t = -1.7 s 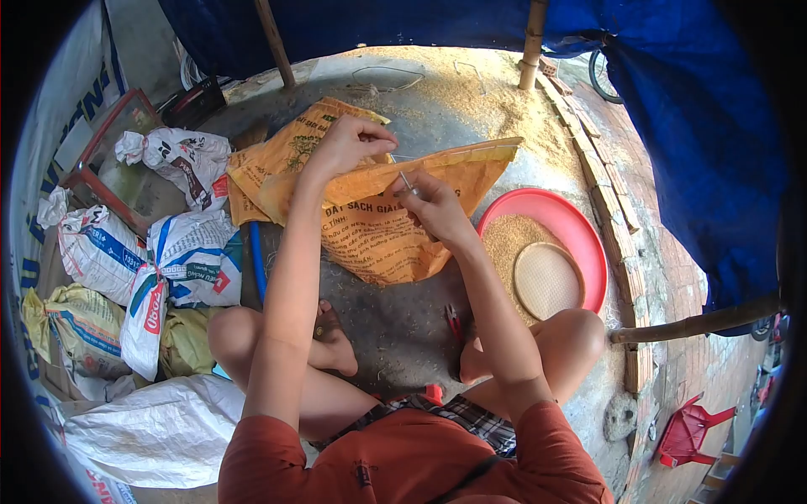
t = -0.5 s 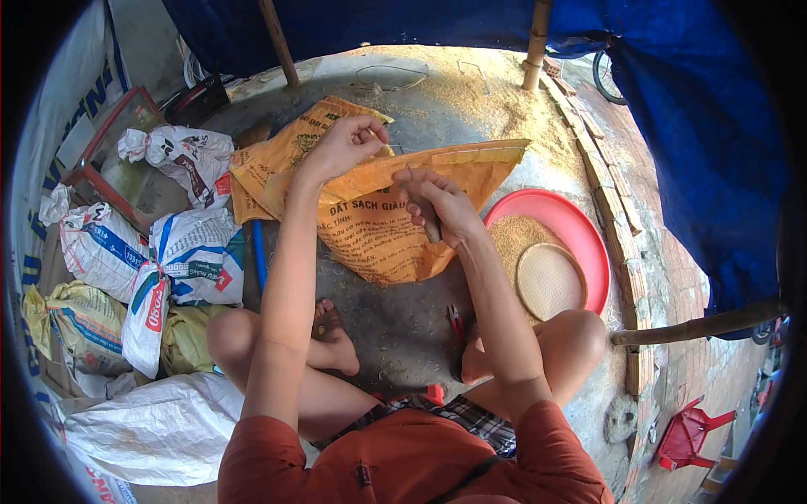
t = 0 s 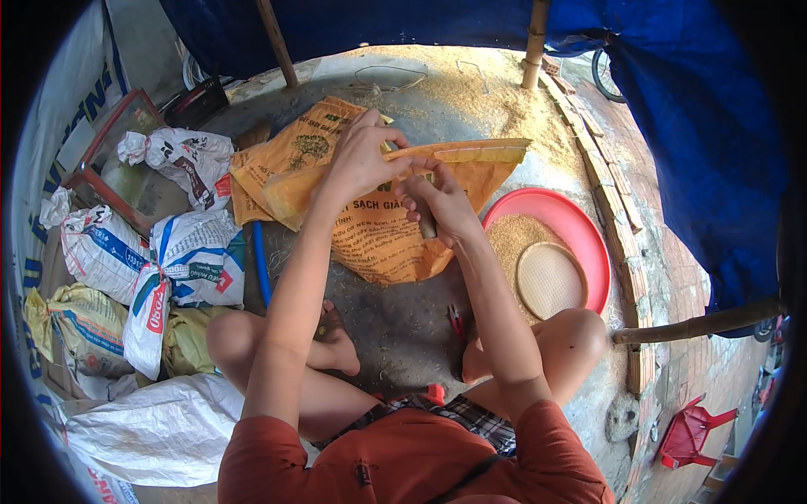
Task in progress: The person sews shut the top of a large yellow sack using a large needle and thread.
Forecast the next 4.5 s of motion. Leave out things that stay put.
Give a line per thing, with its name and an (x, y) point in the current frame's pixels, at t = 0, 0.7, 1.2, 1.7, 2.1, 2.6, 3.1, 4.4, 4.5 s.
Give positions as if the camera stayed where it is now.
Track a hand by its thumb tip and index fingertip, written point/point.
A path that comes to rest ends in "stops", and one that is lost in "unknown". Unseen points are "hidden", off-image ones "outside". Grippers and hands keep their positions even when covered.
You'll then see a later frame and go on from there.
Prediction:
large needle with wooden handle: (424, 214) (422, 215) (422, 212) (438, 216) (421, 218) (440, 218) hidden (448, 218) (449, 215)
left hand: (407, 163)/(399, 149) (400, 148)/(392, 135) (399, 153)/(395, 139) (402, 155)/(399, 141) (401, 152)/(396, 141) (403, 152)/(398, 139) (402, 155)/(397, 143) (384, 143)/(379, 134) (381, 144)/(378, 136)
right hand: (410, 176)/(412, 166) (414, 177)/(409, 152) (413, 181)/(409, 155) (429, 167)/(412, 153) (416, 176)/(408, 156) (421, 180)/(414, 159) (418, 190)/(415, 156) (426, 178)/(409, 155) (432, 175)/(416, 150)

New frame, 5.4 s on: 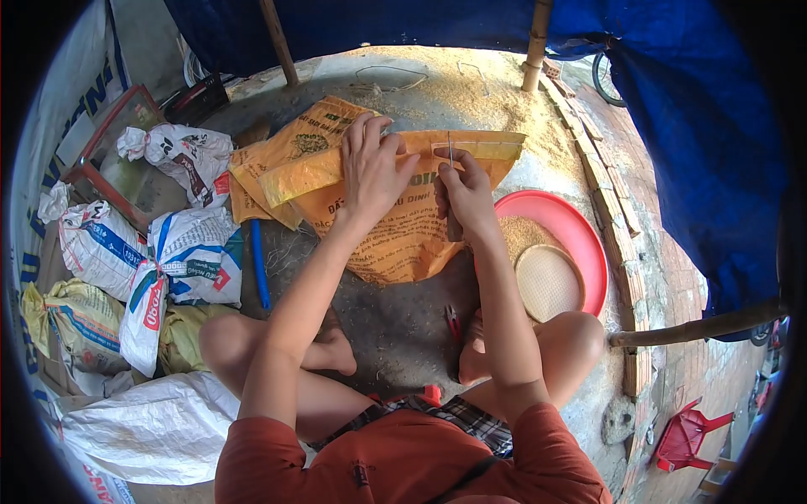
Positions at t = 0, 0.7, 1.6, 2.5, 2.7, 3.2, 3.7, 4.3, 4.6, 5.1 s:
thin white thread: (432, 146) (415, 153) (417, 164) (424, 160) (421, 162) (429, 166) (427, 164) (427, 164) (423, 165) (410, 158)
left hand: (411, 157)/(397, 151) (394, 166)/(389, 164) (409, 176)/(409, 171) (413, 174)/(413, 164) (415, 173)/(412, 164) (416, 173)/(411, 170) (416, 175)/(415, 172) (418, 175)/(415, 175) (415, 174)/(410, 172) (397, 172)/(389, 171)
right hand: (441, 165)/(436, 154) (426, 168)/(420, 163) (423, 165)/(421, 169) (427, 162)/(426, 166) (425, 162)/(421, 169) (439, 169)/(446, 169) (430, 163)/(429, 171) (428, 162)/(429, 175) (426, 162)/(427, 176) (423, 163)/(418, 177)

